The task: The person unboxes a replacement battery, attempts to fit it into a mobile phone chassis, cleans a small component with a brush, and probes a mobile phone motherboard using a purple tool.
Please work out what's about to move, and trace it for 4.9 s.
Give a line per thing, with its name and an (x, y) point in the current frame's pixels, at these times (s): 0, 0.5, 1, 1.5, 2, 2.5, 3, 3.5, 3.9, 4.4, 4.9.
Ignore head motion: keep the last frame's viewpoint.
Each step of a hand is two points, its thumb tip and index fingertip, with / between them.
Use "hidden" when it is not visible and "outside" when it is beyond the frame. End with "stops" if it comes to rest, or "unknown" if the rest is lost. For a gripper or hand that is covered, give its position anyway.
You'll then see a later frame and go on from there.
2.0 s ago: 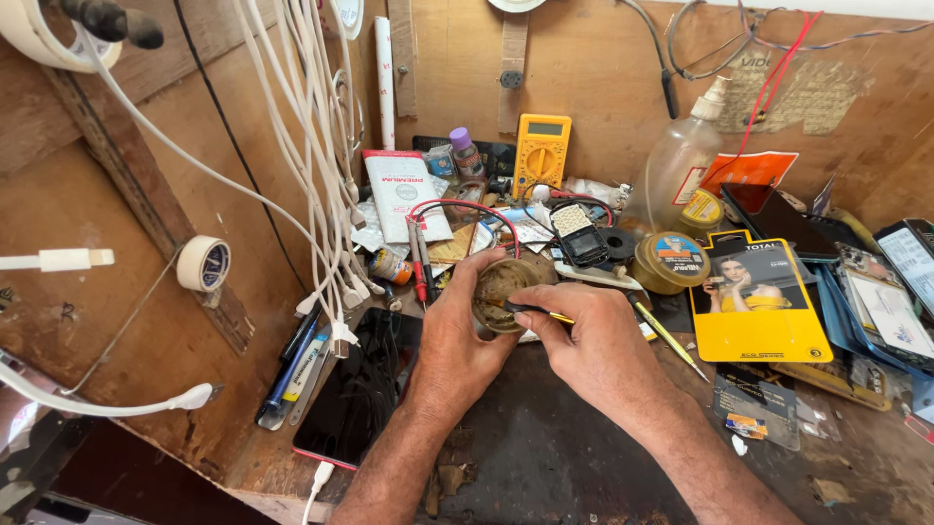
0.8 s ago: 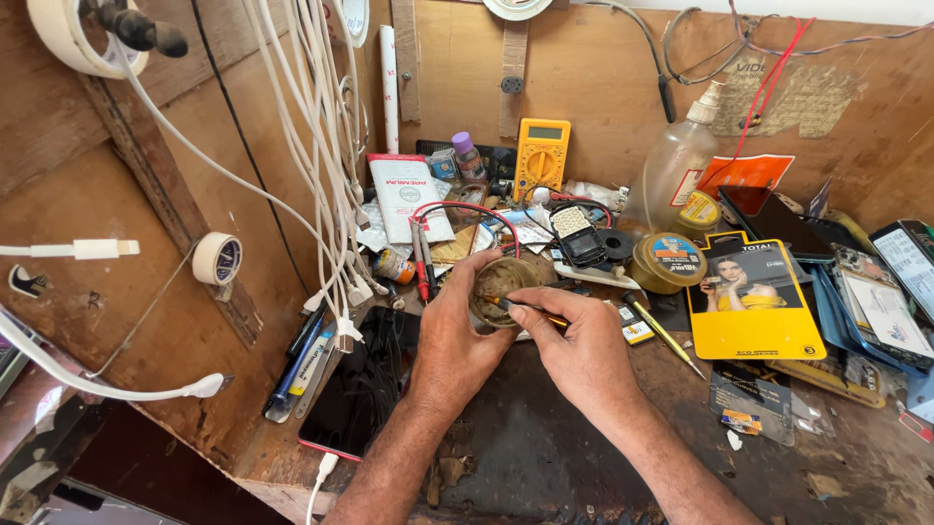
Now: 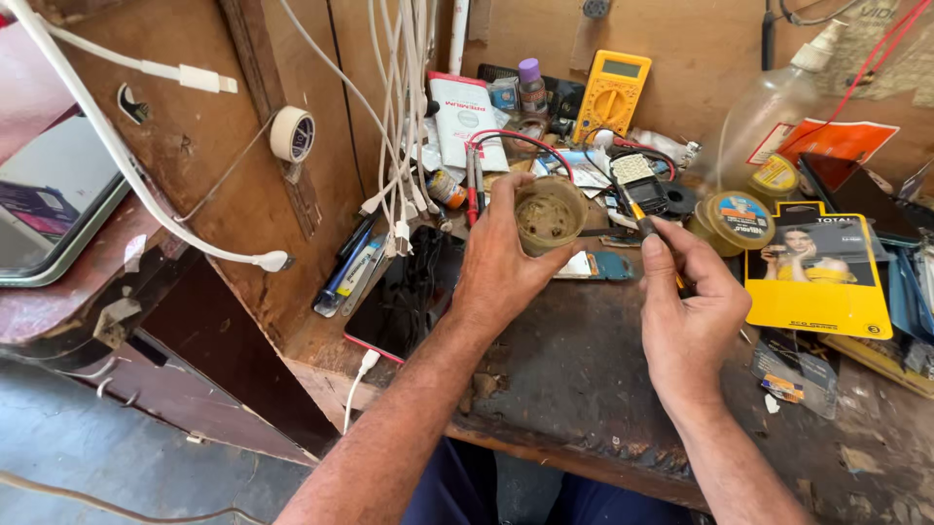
small round jar of brown flux paste: (550, 216) (519, 206) (550, 189) stops
black and yellow precision screwdriver: (648, 233) (671, 276) (659, 263) (662, 272) (648, 300) (635, 302) (652, 309) (631, 307) (651, 305) (630, 295) (629, 311)
left hand: (582, 245)/(530, 173) (546, 236)/(496, 163) (564, 225)/(535, 151) (576, 234)/(579, 175) (588, 284)/(581, 217) (586, 283)/(571, 214) stops
right hand: (647, 242)/(653, 224) (656, 256)/(660, 241) (651, 261)/(658, 247) (656, 263)/(659, 254) (637, 289)/(643, 283) (621, 296)/(628, 284) (636, 306)/(643, 289) (622, 314)/(628, 292) (640, 299)/(646, 289) (627, 289)/(629, 292) (639, 300)/(648, 318)

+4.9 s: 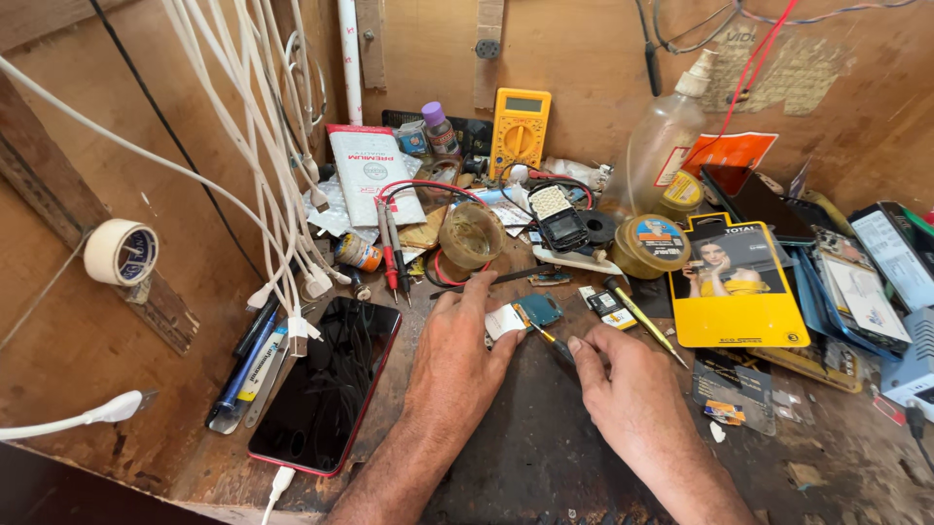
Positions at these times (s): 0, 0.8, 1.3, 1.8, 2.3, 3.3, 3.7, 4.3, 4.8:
black and yellow precision screwdriver: (566, 356) (569, 347) (591, 353) (573, 350) (567, 355) (565, 340) (575, 349) (559, 338) (576, 350)
right hand: (575, 344)/(586, 359) (560, 350)/(564, 337) (581, 360)/(589, 330) (564, 355)/(563, 329) (570, 382)/(562, 352) (565, 338)/(568, 344) (571, 349)/(567, 341) (556, 340)/(556, 330) (577, 352)/(573, 342)

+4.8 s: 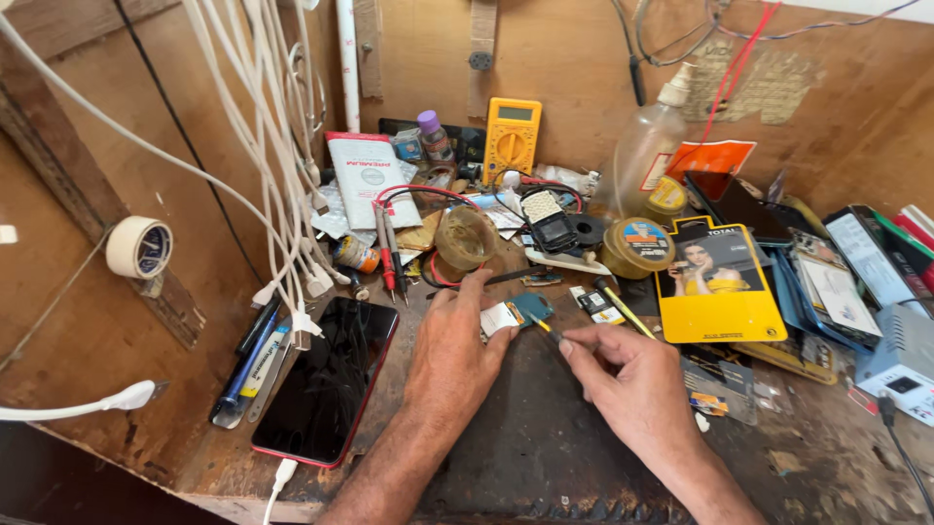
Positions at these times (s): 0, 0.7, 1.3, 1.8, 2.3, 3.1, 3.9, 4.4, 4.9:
black and yellow precision screwdriver: (569, 347) (559, 329) (564, 330) (563, 335) (570, 343) (566, 336) (570, 341) (570, 341) (564, 334)
left hand: (510, 331)/(487, 270) (516, 315)/(495, 261) (516, 317)/(495, 264) (518, 318)/(501, 266) (519, 317)/(499, 266) (517, 319)/(501, 269) (524, 301)/(500, 266) (521, 311)/(501, 272) (520, 320)/(502, 272)
right hand: (570, 349)/(566, 340) (559, 333)/(561, 325) (559, 339)/(562, 318) (557, 345)/(560, 323) (563, 351)/(564, 330) (558, 338)/(560, 318) (777, 457)/(748, 425) (759, 468)/(741, 438) (561, 335)/(577, 314)

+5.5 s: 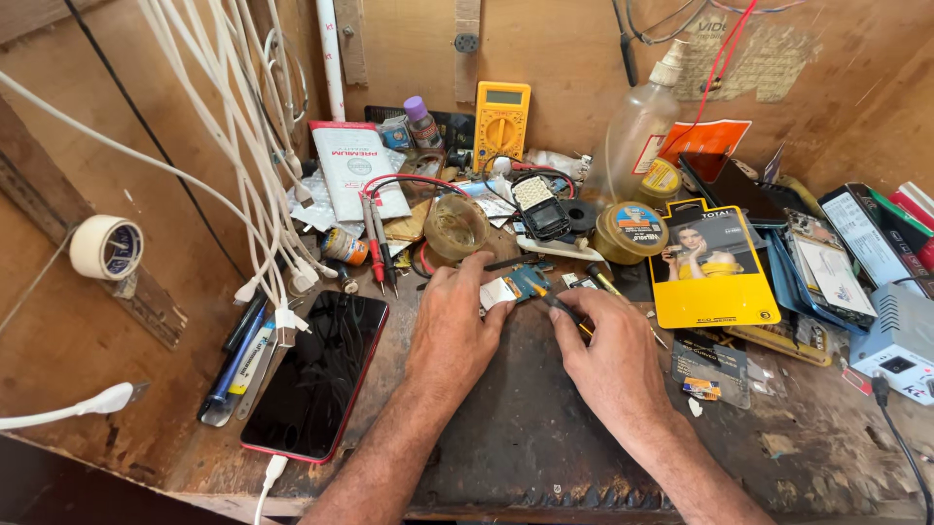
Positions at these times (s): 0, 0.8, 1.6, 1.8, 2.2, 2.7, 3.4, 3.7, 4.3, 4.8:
black and yellow precision screwdriver: (566, 312) (561, 312) (562, 316) (554, 314) (569, 318) (559, 322) (565, 330) (560, 321) (554, 324) (602, 333)
left hand: (505, 305)/(488, 255) (504, 305)/(487, 256) (506, 306)/(487, 256) (504, 305)/(486, 256) (505, 307)/(486, 258) (506, 307)/(488, 260) (506, 309)/(487, 261) (506, 310)/(489, 261) (508, 312)/(504, 252) (507, 311)/(514, 245)
right hand: (559, 314)/(566, 302) (558, 312)/(557, 305) (564, 301)/(568, 309) (553, 304)/(555, 310) (569, 312)/(570, 312) (548, 330)/(548, 304) (557, 343)/(560, 321) (552, 324)/(553, 310) (549, 333)/(550, 314) (591, 335)/(596, 321)

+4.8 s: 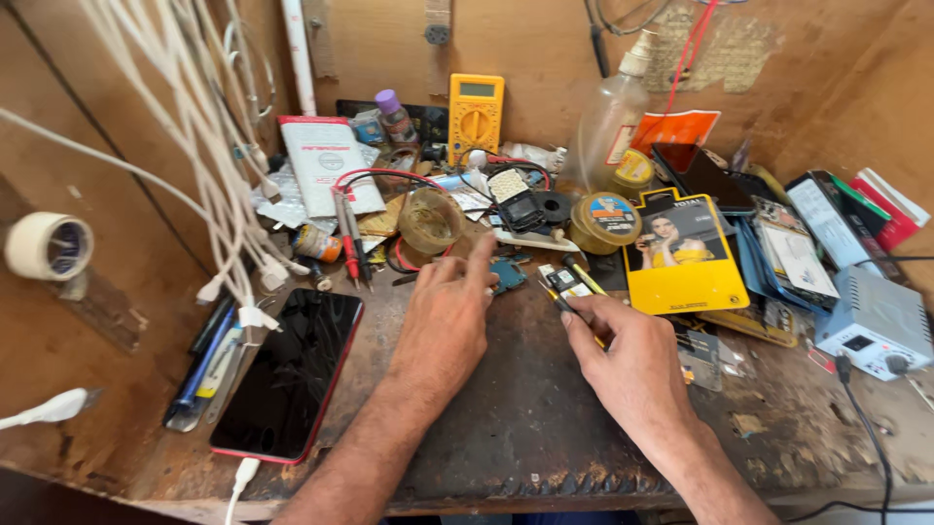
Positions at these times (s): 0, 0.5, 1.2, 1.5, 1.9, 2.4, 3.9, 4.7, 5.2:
black and yellow precision screwdriver: (575, 316) (593, 303) (608, 309) stops
small blue phone circuit board with white display: (493, 280) (487, 279) (483, 280) (483, 280) (483, 280) (483, 280) (478, 278) stops
left hand: (481, 299)/(486, 233) (480, 298)/(469, 221) (464, 273)/(436, 212) (462, 272)/(427, 213) (470, 274)/(423, 210) (471, 276)/(425, 206) (473, 300)/(441, 227) (464, 297)/(431, 224) (467, 298)/(432, 226)
right hand: (566, 319)/(570, 305) (587, 312)/(602, 302) (531, 288)/(535, 246) (522, 293)/(529, 248) (533, 297)/(532, 260) (544, 298)/(541, 268) (527, 305)/(521, 273) (525, 325)/(489, 276) (534, 305)/(518, 271)

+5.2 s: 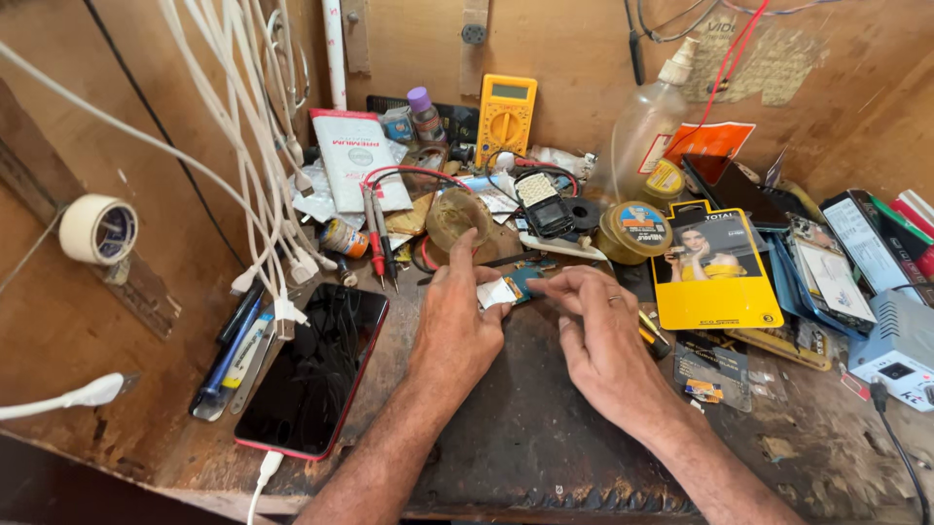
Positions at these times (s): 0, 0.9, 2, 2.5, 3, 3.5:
small blue phone circuit board with white display: (511, 287) (509, 291) (511, 291) (511, 292) (525, 297) (575, 304)
left hand: (500, 306)/(471, 232) (501, 309)/(473, 236) (501, 310)/(478, 240) (502, 311)/(478, 241) (518, 315)/(499, 242) (723, 363)/(738, 267)
right hand: (570, 318)/(556, 284) (562, 330)/(529, 290) (570, 317)/(548, 285) (563, 328)/(536, 296) (585, 326)/(585, 301) (828, 312)/(860, 297)

